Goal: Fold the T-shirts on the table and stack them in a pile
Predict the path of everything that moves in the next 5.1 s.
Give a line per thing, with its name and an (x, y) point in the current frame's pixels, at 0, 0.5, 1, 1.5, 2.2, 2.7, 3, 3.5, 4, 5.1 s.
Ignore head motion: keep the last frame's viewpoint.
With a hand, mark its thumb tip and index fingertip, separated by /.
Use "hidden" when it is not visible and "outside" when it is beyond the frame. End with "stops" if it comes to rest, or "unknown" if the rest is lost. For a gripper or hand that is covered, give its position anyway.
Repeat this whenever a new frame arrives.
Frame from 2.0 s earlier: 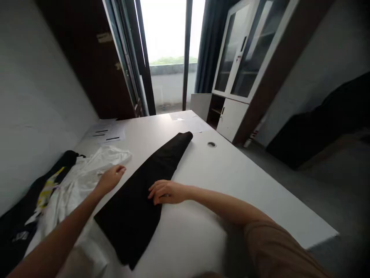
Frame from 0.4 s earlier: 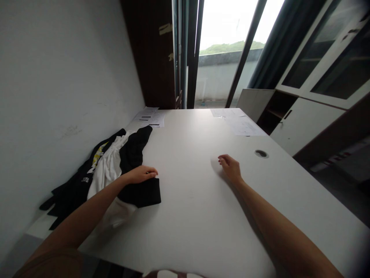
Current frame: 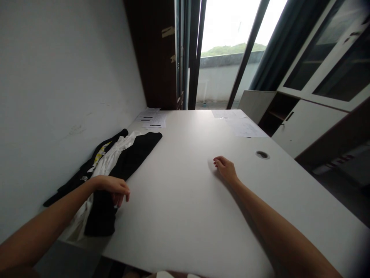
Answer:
left hand: (132, 194)/(127, 201) (159, 150)/(158, 146) (172, 156)/(170, 151) (176, 169)/(178, 160) (175, 166)/(170, 172) (174, 163)/(175, 165) (177, 166)/(175, 170) (160, 152)/(176, 153) (159, 152)/(175, 150) (182, 176)/(185, 166)
right hand: (216, 160)/(213, 161) (210, 160)/(208, 159) (204, 159)/(204, 154) (194, 169)/(194, 157) (199, 166)/(205, 174) (204, 162)/(201, 162) (197, 166)/(199, 168) (199, 164)/(198, 164) (210, 155)/(197, 151) (191, 175)/(188, 165)

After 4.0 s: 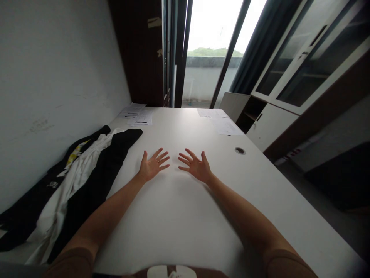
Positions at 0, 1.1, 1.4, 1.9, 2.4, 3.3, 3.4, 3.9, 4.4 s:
left hand: (146, 151)/(163, 148) (170, 174)/(173, 164) (171, 175)/(172, 163) (172, 178)/(173, 164) (172, 178)/(173, 163) unknown
right hand: (197, 153)/(185, 149) (179, 173)/(176, 163) (179, 175)/(175, 164) (178, 177)/(174, 164) unknown

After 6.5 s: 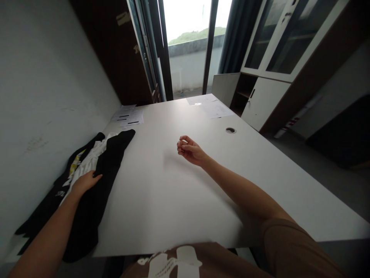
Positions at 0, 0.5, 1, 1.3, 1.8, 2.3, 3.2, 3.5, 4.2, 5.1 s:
black T-shirt with pink lettering: (98, 184) (111, 184) (133, 170) (142, 171) (138, 174) (167, 161) (162, 158) (161, 158) (163, 153) (168, 163)
left hand: (102, 174)/(96, 173) (124, 165)/(123, 162) (159, 177)/(163, 169) (175, 191)/(182, 183) (138, 161)/(136, 157) (154, 161)/(157, 154) (140, 149)/(143, 148) (133, 148)/(133, 144) (125, 135)/(122, 135) (179, 181)/(189, 172)
right hand: (182, 147)/(182, 140) (181, 148)/(180, 142) (177, 148)/(176, 149) (174, 153)/(174, 155) (150, 158)/(151, 153) (190, 143)/(192, 145) (177, 141)/(180, 138) (170, 143)/(171, 138) (200, 128)/(200, 129) (202, 127)/(202, 128)

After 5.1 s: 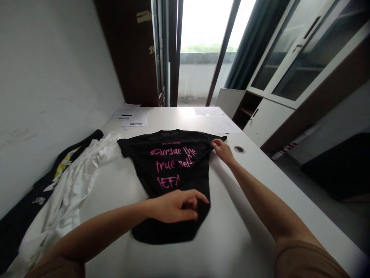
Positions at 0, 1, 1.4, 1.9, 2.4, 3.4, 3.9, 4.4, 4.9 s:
black T-shirt with pink lettering: (171, 178) (174, 195) (178, 196) (178, 197) (179, 188) (176, 181) stops
left hand: (194, 215)/(205, 203) (144, 226)/(140, 228) (241, 268)/(236, 250) (199, 197)/(200, 198) (158, 149)/(157, 146) (159, 141)/(156, 136) (132, 141)/(128, 141) unknown
right hand: (214, 144)/(213, 144) (254, 211)/(261, 218) (219, 171)/(217, 164) (218, 150)/(219, 148) (211, 143)/(211, 139) (214, 141)/(216, 139) (227, 142)/(231, 142) (229, 140)/(231, 136) (229, 150)/(228, 147)

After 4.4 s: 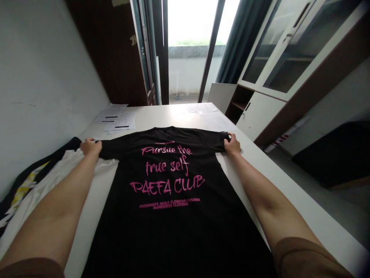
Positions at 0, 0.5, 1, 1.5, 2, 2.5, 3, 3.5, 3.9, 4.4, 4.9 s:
right hand: (225, 140)/(227, 135) (226, 152)/(224, 148) (229, 165)/(228, 159) (228, 166)/(227, 159) (227, 167)/(226, 161) (232, 155)/(232, 151) (226, 146)/(229, 145) (200, 150)/(200, 142) (197, 149)/(199, 141) (192, 150)/(194, 143) (197, 154)/(198, 146)

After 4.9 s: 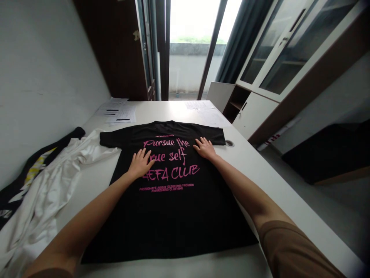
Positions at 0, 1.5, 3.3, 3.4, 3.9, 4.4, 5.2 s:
left hand: (155, 160)/(151, 151) (119, 133)/(115, 130) (98, 140)/(97, 139) (102, 139)/(101, 137) (137, 207)/(145, 188) (123, 224)/(129, 202) (184, 186)/(180, 170)
right hand: (193, 146)/(195, 139) (195, 131)/(198, 127) (213, 149)/(213, 143) (210, 157)/(210, 148) (214, 184)/(212, 171) (218, 204)/(214, 187) (199, 194)/(197, 180)

